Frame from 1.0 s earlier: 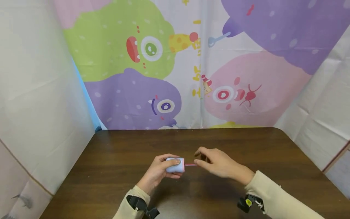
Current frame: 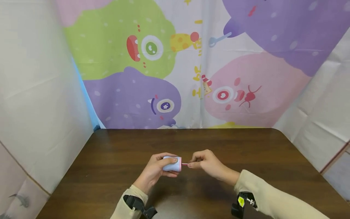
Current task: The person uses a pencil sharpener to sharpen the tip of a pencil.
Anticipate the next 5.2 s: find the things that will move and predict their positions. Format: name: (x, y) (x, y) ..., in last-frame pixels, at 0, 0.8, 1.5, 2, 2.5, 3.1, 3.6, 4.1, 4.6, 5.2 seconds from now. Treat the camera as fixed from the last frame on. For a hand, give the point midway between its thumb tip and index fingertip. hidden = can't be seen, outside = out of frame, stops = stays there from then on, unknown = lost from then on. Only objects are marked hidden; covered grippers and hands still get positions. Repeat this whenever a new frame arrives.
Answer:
right hand: (187, 163) (188, 157) (191, 161) (189, 162) (192, 160) (193, 162) (191, 164) (194, 164) (193, 159) (189, 161)

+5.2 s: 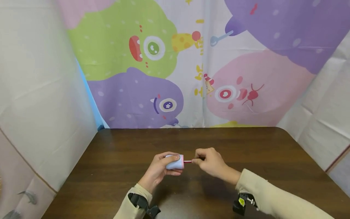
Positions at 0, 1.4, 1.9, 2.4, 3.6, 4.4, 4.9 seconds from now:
light blue pencil sharpener with pink lid: (174, 162) (179, 165) stops
red pencil: (195, 161) (199, 165) stops
left hand: (179, 155) (183, 158) (184, 159) (185, 158) (181, 157) stops
right hand: (192, 159) (198, 162) (198, 164) (198, 163) (194, 164) (194, 159) (197, 163)

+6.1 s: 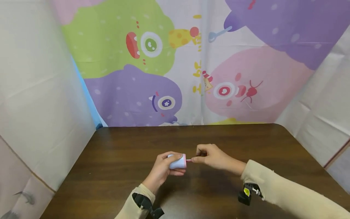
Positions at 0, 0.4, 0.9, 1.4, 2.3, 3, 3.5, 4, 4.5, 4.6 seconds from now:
red pencil: (197, 160) (195, 158) (197, 163) (198, 165) (195, 160) (198, 165) (201, 168) (211, 166) (214, 162) (217, 162)
left hand: (181, 153) (179, 152) (181, 154) (183, 156) (179, 154) (183, 158) (184, 159) (179, 156) (173, 152) (173, 151)
right hand: (192, 159) (192, 154) (190, 161) (192, 162) (189, 158) (196, 164) (198, 165) (209, 165) (210, 160) (210, 158)

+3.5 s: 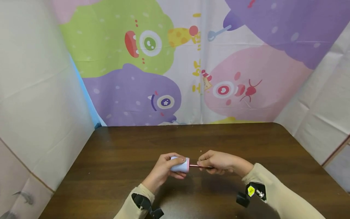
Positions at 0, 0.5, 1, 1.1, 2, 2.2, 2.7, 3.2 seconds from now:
light blue pencil sharpener with pink lid: (180, 164) (172, 161) (171, 158) (171, 157) (171, 156) (172, 158) stops
red pencil: (200, 167) (210, 165) (214, 161) (217, 161) (216, 164) stops
left hand: (184, 158) (178, 155) (172, 151) (172, 151) (174, 150) (175, 151) (175, 155) (170, 155)
right hand: (197, 164) (208, 164) (209, 159) (209, 157) (210, 157) (210, 159) stops

